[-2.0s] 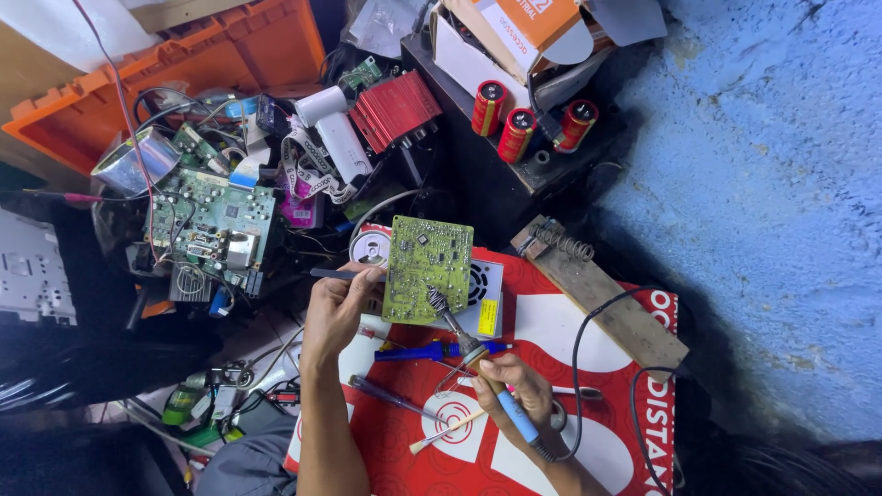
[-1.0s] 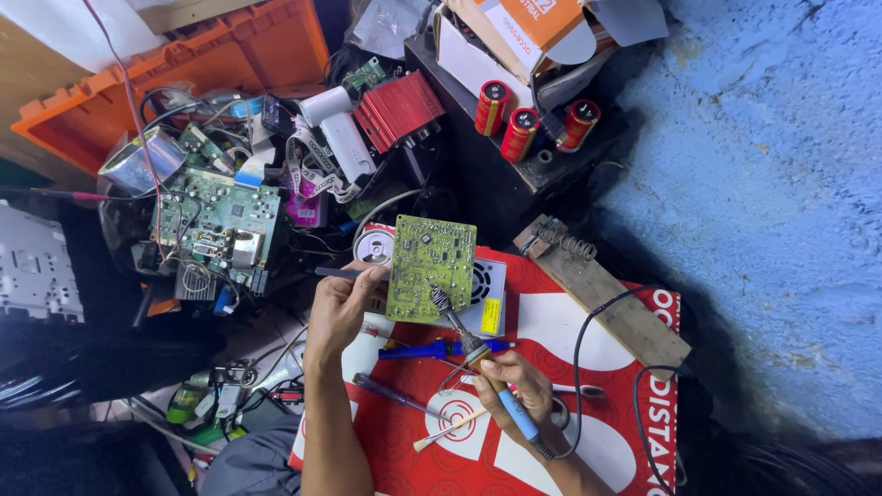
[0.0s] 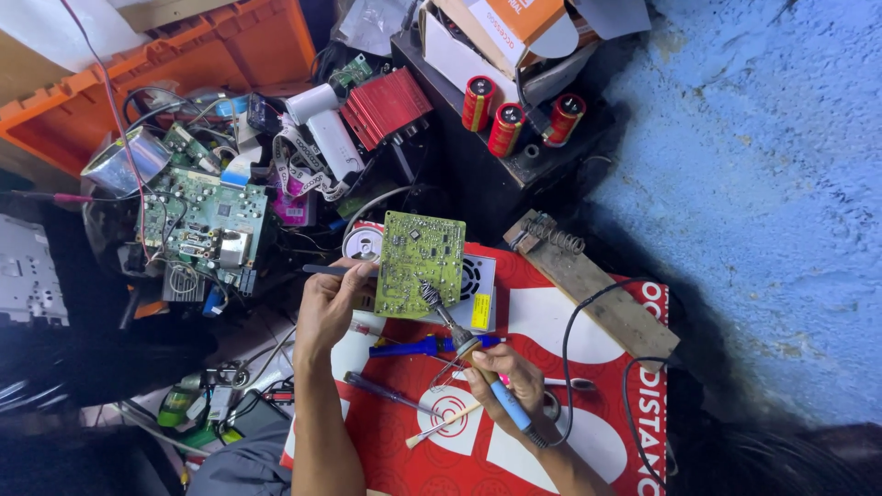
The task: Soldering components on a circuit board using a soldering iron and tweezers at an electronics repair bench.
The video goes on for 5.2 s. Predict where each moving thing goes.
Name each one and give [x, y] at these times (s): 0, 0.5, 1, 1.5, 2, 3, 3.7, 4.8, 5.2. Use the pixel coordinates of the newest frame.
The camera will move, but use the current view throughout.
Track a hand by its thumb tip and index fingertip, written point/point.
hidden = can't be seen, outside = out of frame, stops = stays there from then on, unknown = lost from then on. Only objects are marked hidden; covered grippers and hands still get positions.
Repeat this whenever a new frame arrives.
left hand: [369, 265]/[384, 277] [367, 263]/[382, 289] [367, 264]/[385, 281] [366, 264]/[378, 299] [366, 264]/[381, 293] [369, 264]/[383, 285] [372, 266]/[384, 281] [371, 266]/[381, 292] [369, 267]/[381, 293]

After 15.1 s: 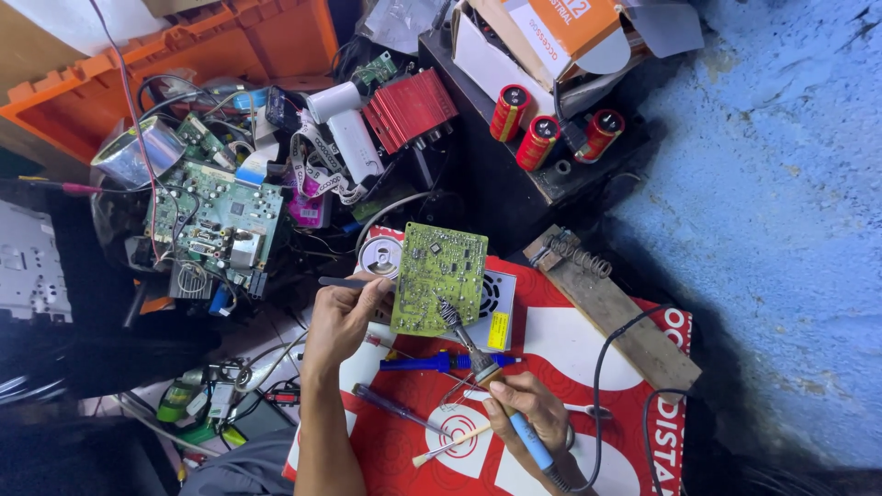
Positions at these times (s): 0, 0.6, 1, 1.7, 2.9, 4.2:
blue-handled soldering iron: [493, 383] [492, 382] [491, 383] [488, 383] [472, 226] [488, 230]
left hand: [385, 283]/[397, 304] [387, 281]/[397, 307] [387, 281]/[396, 305] [386, 281]/[396, 308] [390, 279]/[404, 291] [376, 277]/[389, 280]
right hand: [488, 404]/[492, 389] [485, 403]/[490, 387] [483, 402]/[488, 386] [482, 404]/[484, 389] [447, 258]/[452, 247] [467, 271]/[472, 251]

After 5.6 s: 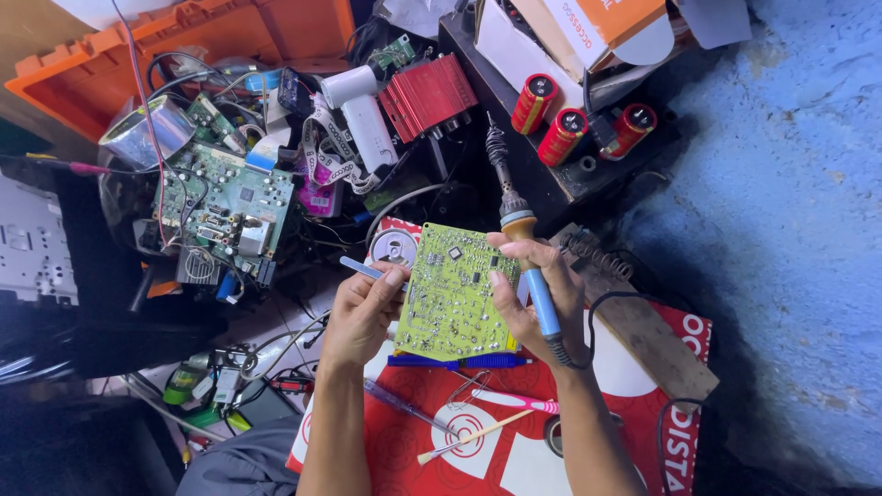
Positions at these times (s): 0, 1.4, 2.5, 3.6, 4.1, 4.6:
green circuit board: [456, 292] [454, 272] [448, 271] [448, 270] [458, 272] [468, 273]
blue-handled soldering iron: [520, 230] [531, 226] [510, 224] [517, 226] [529, 229] [540, 233]
metal tweezers: [372, 273] [360, 276] [362, 269] [363, 273] [372, 295] [404, 324]
left hand: [396, 274]/[406, 274] [398, 273]/[412, 273] [394, 266]/[402, 266] [400, 273]/[403, 267] [406, 287]/[408, 281] [434, 311]/[424, 296]
right hand: [491, 274]/[501, 256] [489, 269]/[515, 245] [478, 255]/[493, 246] [480, 254]/[499, 247] [489, 259]/[511, 251] [497, 264]/[521, 258]

